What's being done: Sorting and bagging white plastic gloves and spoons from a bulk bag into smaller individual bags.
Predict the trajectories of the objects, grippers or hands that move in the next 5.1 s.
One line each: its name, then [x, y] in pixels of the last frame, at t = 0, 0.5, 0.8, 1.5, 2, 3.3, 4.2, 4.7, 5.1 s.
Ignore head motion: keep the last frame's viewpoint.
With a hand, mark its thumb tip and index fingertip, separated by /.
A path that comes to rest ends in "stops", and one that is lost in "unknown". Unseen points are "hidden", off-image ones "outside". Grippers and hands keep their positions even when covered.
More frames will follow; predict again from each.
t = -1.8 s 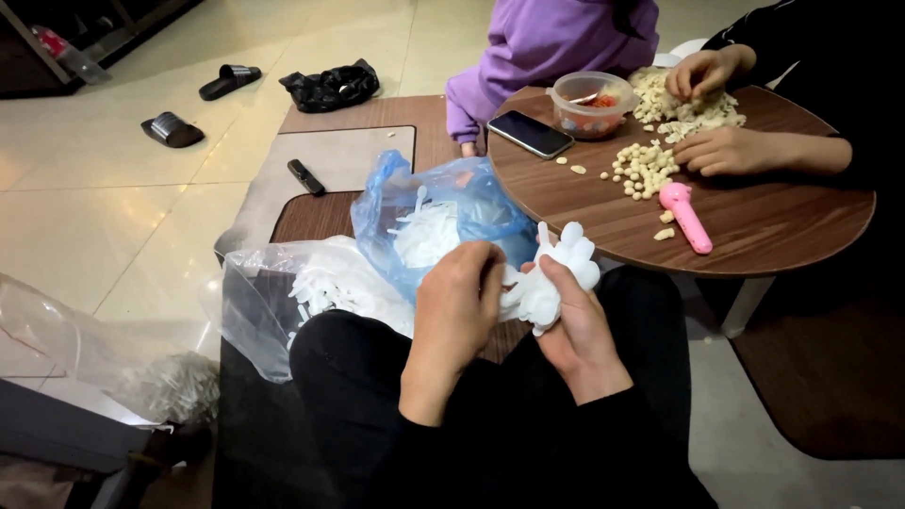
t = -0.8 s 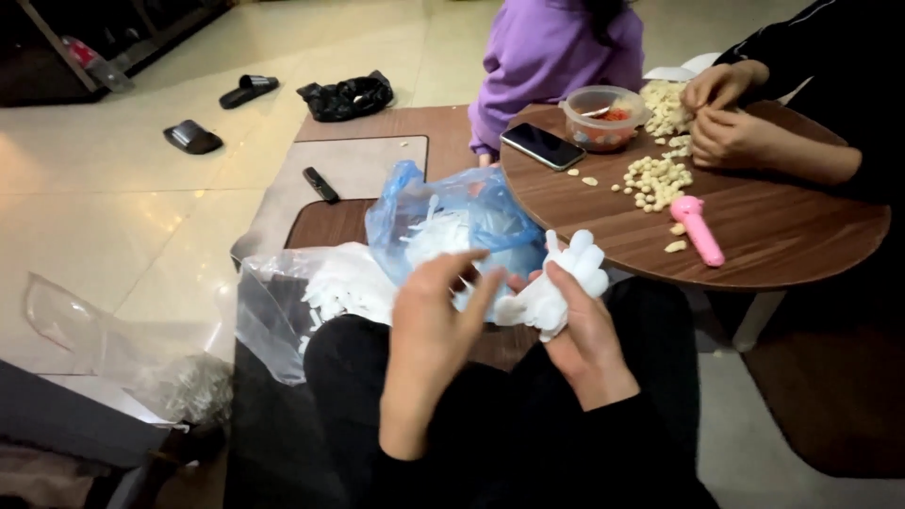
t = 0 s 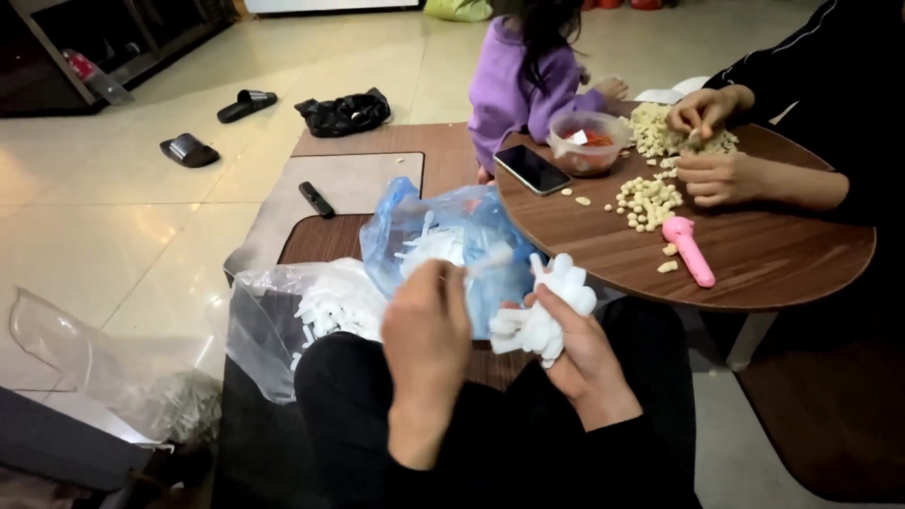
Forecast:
bunch of white plastic spoons: [546, 311] [555, 299] [568, 298] [543, 312] [553, 300] [550, 310] [554, 305] [554, 316] [528, 323]
white plastic spoon: hidden hidden [528, 293] [511, 296] [520, 274] hidden hidden hidden hidden
left hand: [457, 271]/[453, 277] [411, 249]/[376, 230] [524, 301]/[514, 298] [504, 284]/[504, 279] [516, 296]/[511, 275] [518, 314]/[507, 312] [378, 279]/[367, 273] [469, 305]/[439, 279] [488, 321]/[482, 327]
right hand: [542, 278]/[530, 290] [555, 272]/[543, 270] [555, 269]/[542, 281] [529, 298]/[513, 281] [542, 296]/[530, 272] [530, 300]/[536, 281] [544, 290]/[536, 279] [542, 294]/[538, 285] [515, 305]/[511, 304]

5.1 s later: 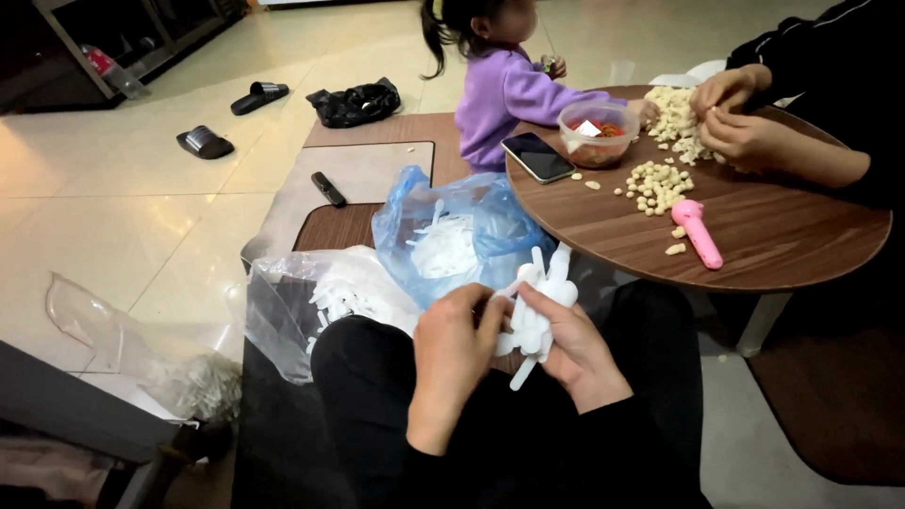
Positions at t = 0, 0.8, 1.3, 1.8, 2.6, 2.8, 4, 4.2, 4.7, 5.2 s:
bunch of white plastic spoons: [537, 307] [547, 308] [542, 309] [526, 302] [548, 288] [559, 291] [557, 300] [555, 302] [596, 276] [622, 280]
white plastic spoon: hidden hidden hidden hidden [406, 209] [295, 183] hidden hidden hidden hidden
white plastic spoon: hidden hidden hidden hidden hidden hidden hidden hidden [550, 324] [508, 286]
left hand: [499, 301]/[493, 308] [426, 261]/[417, 242] [508, 278]/[495, 264] [485, 269]/[481, 254] [396, 233]/[391, 222] [278, 235]/[259, 226] [316, 230]/[312, 219] [395, 230]/[374, 203] [538, 319]/[541, 318] [481, 293]/[482, 292]
right hand: [525, 289]/[521, 289] [533, 279]/[528, 286] [511, 292]/[513, 288] [504, 291]/[491, 284] [537, 267]/[525, 256] [549, 269]/[536, 263] [540, 279]/[525, 275] [542, 280]/[530, 274] [588, 253]/[586, 244] [617, 247]/[616, 243]

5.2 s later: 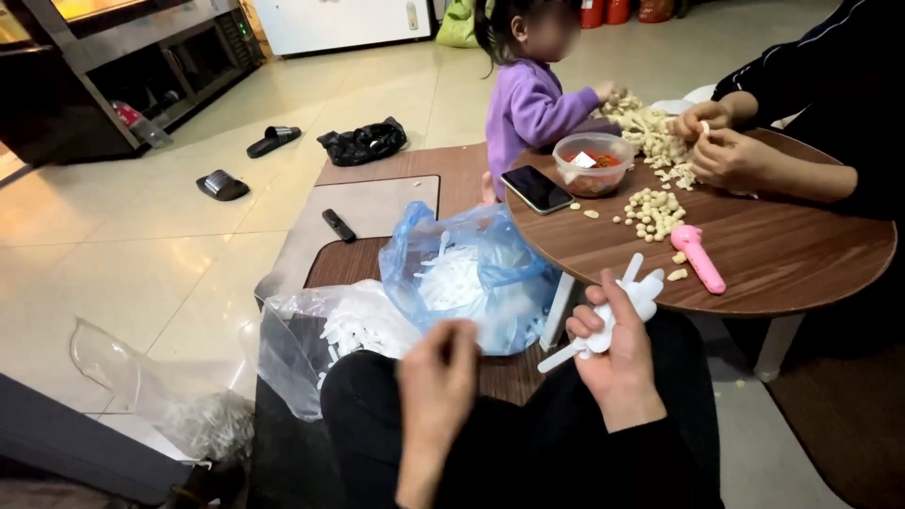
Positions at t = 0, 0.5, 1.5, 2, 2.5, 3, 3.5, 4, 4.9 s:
bunch of white plastic spoons: [617, 312] [605, 313] [612, 307] [538, 324] [544, 327] [537, 329] [522, 348] [531, 334] [527, 346]
white plastic spoon: [563, 356] [554, 360] [342, 228] hidden hidden hidden hidden hidden hidden
left hand: [471, 332]/[473, 331] [405, 285]/[366, 261] [363, 265]/[371, 257] [497, 307]/[496, 287] [344, 270]/[345, 260] [451, 300]/[434, 286] [434, 290]/[438, 288] [405, 297]/[379, 272] [426, 304]/[430, 292]
right hand: [609, 280]/[609, 274] [596, 276]/[597, 286] [615, 276]/[598, 279] [521, 330]/[505, 319] [522, 331]/[502, 324] [511, 339]/[497, 328] [501, 362]/[490, 349] [505, 350]/[494, 341] [505, 359]/[491, 356]

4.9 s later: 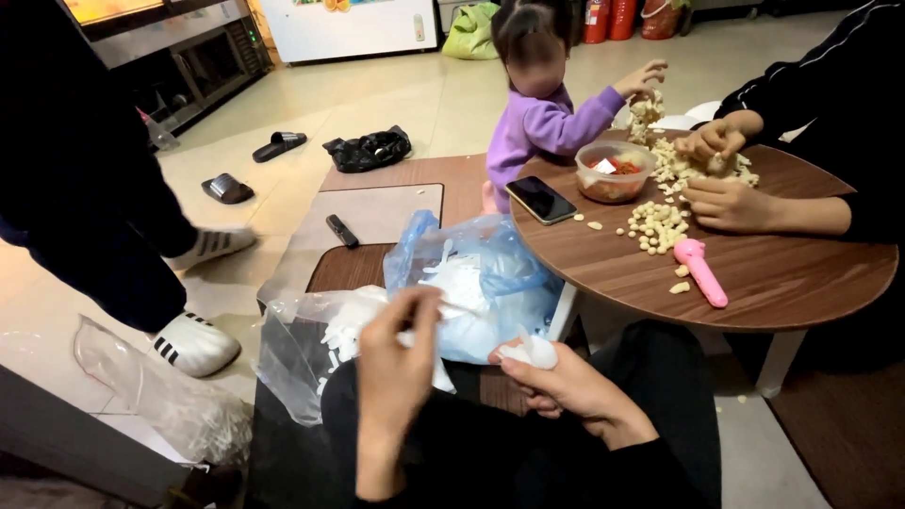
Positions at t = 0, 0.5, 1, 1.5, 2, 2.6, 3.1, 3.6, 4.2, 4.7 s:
bunch of white plastic spoons: [532, 355] [543, 345] [529, 364] [547, 342] [556, 332] [527, 334] [554, 319] [530, 342] [556, 321] [529, 335]
left hand: [434, 309]/[439, 298] [429, 311]/[424, 288] [508, 347]/[512, 346] [334, 284]/[335, 273] [448, 309]/[448, 291] [470, 326]/[476, 327] [286, 305]/[274, 290] [463, 317]/[447, 293] [329, 313]/[333, 303] [477, 317]/[464, 304]
right hand: [510, 367]/[496, 364] [517, 348]/[500, 339] [511, 384]/[519, 392] [532, 339]/[509, 328] [536, 323]/[527, 330] [503, 354]/[507, 378] [535, 323]/[525, 328] [515, 353]/[503, 357] [542, 323]/[530, 330] [517, 344]/[516, 360]

